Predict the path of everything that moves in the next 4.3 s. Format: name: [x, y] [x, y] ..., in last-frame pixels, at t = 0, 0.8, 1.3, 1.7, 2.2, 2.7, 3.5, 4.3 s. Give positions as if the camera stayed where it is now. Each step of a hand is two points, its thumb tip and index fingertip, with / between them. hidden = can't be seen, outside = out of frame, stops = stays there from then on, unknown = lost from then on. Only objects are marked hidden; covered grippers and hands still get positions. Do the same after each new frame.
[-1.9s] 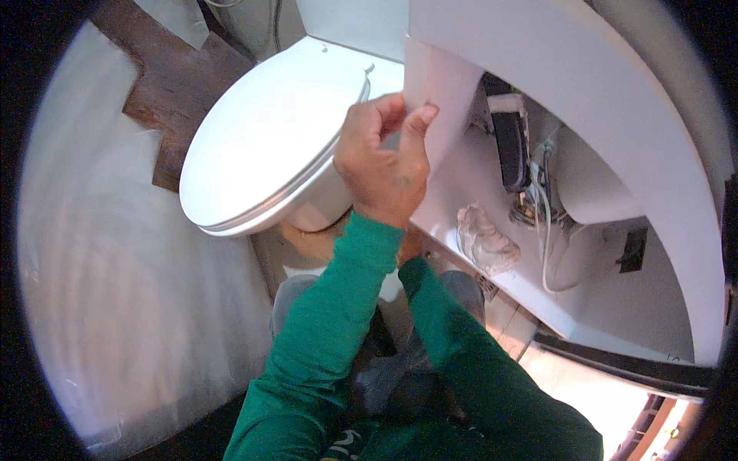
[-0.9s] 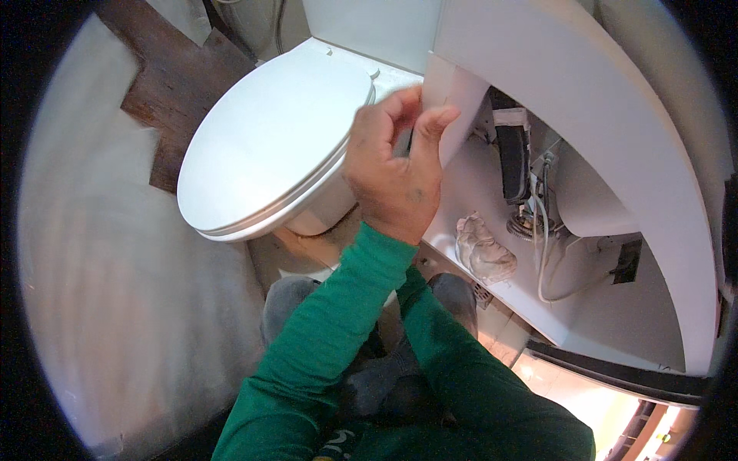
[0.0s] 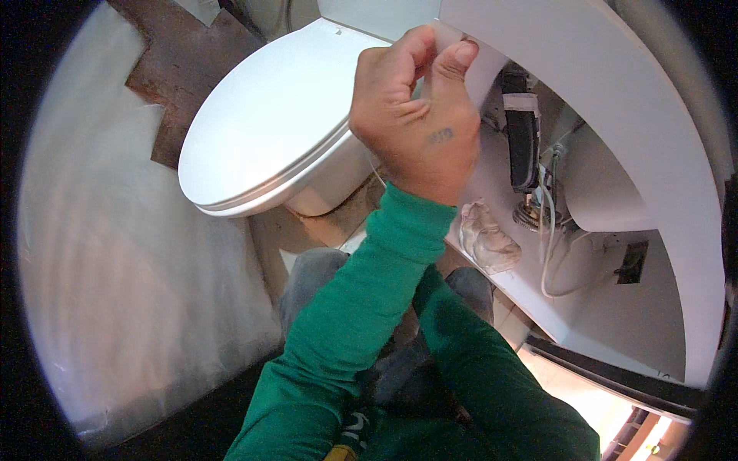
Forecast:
white laminate edge strip: [430, 76] [406, 146] [424, 141] [426, 138] [428, 146] [417, 143] [423, 143] [413, 172]
left hand: [466, 45]/[439, 34] [475, 36]/[429, 27] [488, 39]/[444, 27] [490, 36]/[449, 23] [495, 40]/[452, 21] [476, 37]/[449, 27] [484, 40]/[471, 29] [465, 42]/[436, 28]
right hand: [402, 216]/[399, 218] [572, 210]/[572, 202] [517, 20]/outside [487, 0]/outside outside outside [489, 6]/outside outside

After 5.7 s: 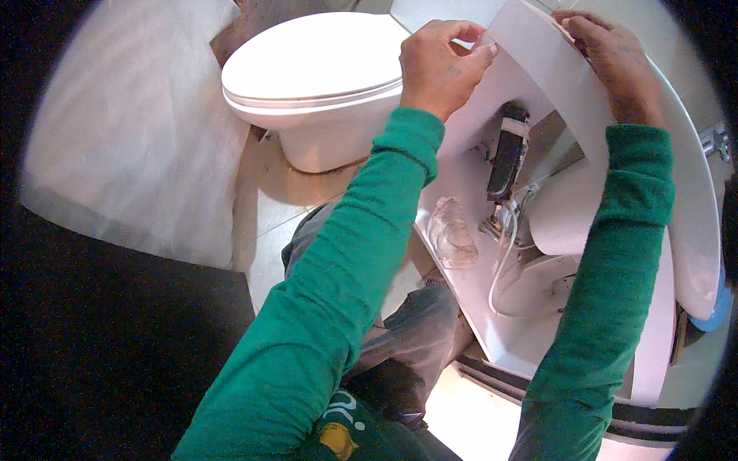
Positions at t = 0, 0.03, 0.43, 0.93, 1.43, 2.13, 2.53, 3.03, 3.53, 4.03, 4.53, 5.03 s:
left hand: [489, 51]/[471, 36] [490, 51]/[472, 36] [484, 49]/[472, 39] [500, 52]/[483, 36] [501, 55]/[484, 40] [491, 38]/[476, 31] [491, 36]/[474, 31] [492, 39]/[478, 32] [494, 44]/[482, 29] stops
right hand: [564, 20]/[552, 17] [567, 20]/[554, 17] [568, 24]/[555, 18] [511, 35]/[542, 14] [510, 36]/[547, 30] [509, 39]/[536, 19] [508, 38]/[536, 20] [509, 40]/[536, 20] [509, 42]/[540, 20] stops

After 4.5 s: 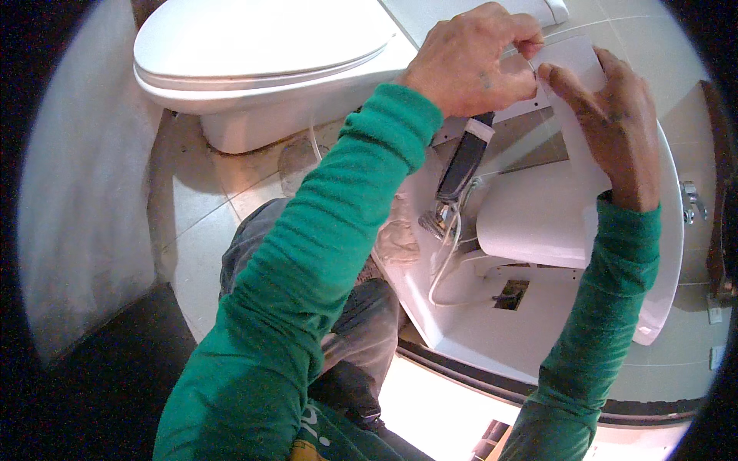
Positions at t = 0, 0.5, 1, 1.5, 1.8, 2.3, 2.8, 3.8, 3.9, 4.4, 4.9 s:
white laminate edge strip: [513, 65] [508, 65] [505, 64] [503, 67] [496, 59] [438, 114] [450, 109] [390, 131] [393, 127] stops
left hand: [530, 66]/[527, 41] [527, 67]/[524, 41] [525, 67]/[521, 43] [528, 78]/[520, 49] [533, 80]/[515, 55] [526, 72]/[509, 55] [521, 55]/[502, 52] [518, 80]/[510, 61] [520, 82]/[514, 62] [517, 66]/[508, 64] [521, 65]/[513, 65]

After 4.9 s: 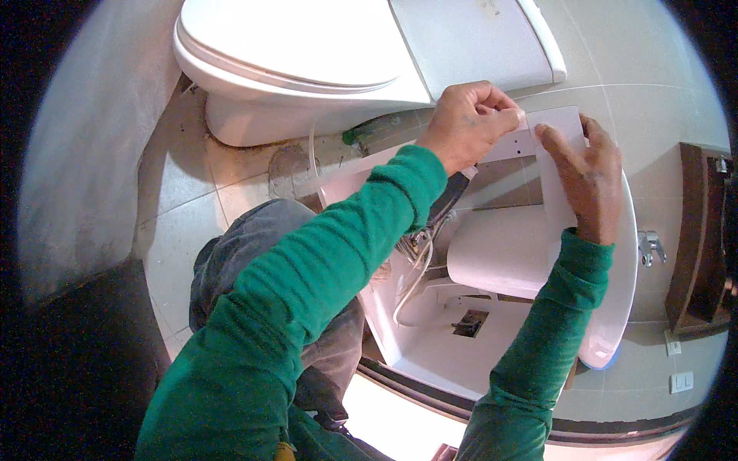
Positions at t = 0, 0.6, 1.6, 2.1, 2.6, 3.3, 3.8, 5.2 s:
white laminate edge strip: [398, 151] [491, 137] [469, 148] [465, 152] [487, 123] [400, 154] [410, 147] [410, 147]
crumpled white rag: [381, 272] [381, 272] [381, 272] [381, 272] [381, 272] [381, 272] [381, 272] [361, 232]
left hand: [519, 119]/[512, 118] [516, 115]/[507, 115] [529, 120]/[514, 113] [526, 119]/[509, 105] [511, 132]/[498, 96] [517, 135]/[511, 113] [519, 137]/[516, 112] [448, 66]/[446, 54]
right hand: [546, 129]/[573, 119] [524, 222]/[527, 210] [392, 289]/[393, 288] [390, 282]/[393, 279] [564, 205]/[615, 199] [531, 127]/[569, 135] [586, 163]/[607, 152] [353, 252]/[383, 228]

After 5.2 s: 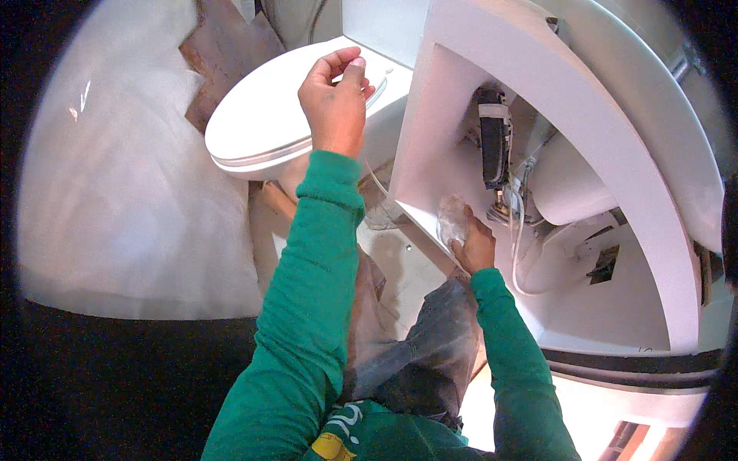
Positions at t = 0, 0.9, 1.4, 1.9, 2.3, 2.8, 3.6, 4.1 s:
white laminate edge strip: [411, 121] [411, 121] [397, 130] [409, 92] [408, 106] [416, 110] [412, 119] [422, 110]
crumpled white rag: [452, 221] [448, 244] [450, 240] [428, 122] [427, 115] [440, 117] [434, 107] [411, 172]
left hand: [361, 61]/[357, 54] [432, 61]/[422, 36] [426, 54]/[414, 47] [417, 52]/[416, 51] [421, 53]/[422, 56] [422, 56]/[423, 62] [418, 61]/[422, 68] [414, 71]/[424, 75]
right hand: [454, 242]/[469, 208] [450, 258]/[469, 239] [459, 241]/[472, 225] [449, 80]/[452, 88] [445, 60]/[436, 72] [449, 70]/[436, 73] [433, 55]/[457, 53] [416, 118]/[437, 127]

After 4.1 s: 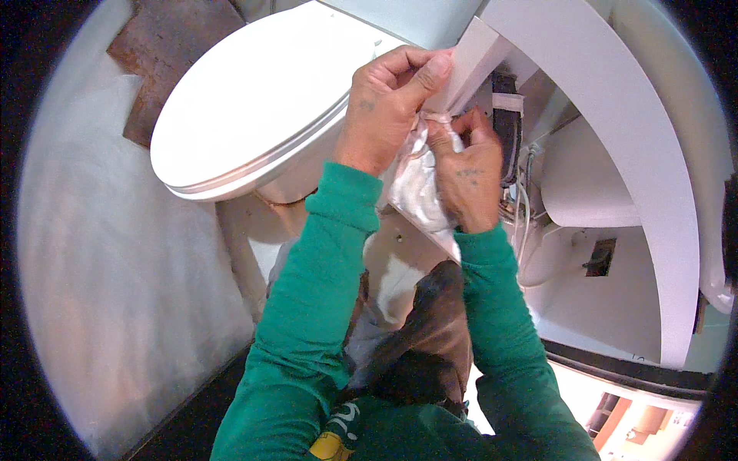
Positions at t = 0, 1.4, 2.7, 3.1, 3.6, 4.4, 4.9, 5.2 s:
white laminate edge strip: [436, 104] [409, 143] [464, 59] [469, 65] [471, 54] [413, 146] [419, 132] [420, 131]
crumpled white rag: [420, 179] [457, 103] [475, 131] [474, 156] [469, 155] [441, 149] [409, 193] [397, 199]
left hand: [444, 60]/[450, 64] [439, 77]/[448, 71] [492, 55]/[477, 42] [502, 59]/[477, 44] [502, 52]/[484, 43] [446, 65]/[444, 64] [444, 64]/[441, 62] [458, 90]/[432, 67]
right hand: [433, 118]/[457, 128] [487, 47]/[500, 49] [505, 73]/[492, 68] [494, 82]/[486, 83] [494, 76]/[482, 79] [460, 91]/[474, 103] [418, 145]/[429, 153] [401, 161]/[410, 165]

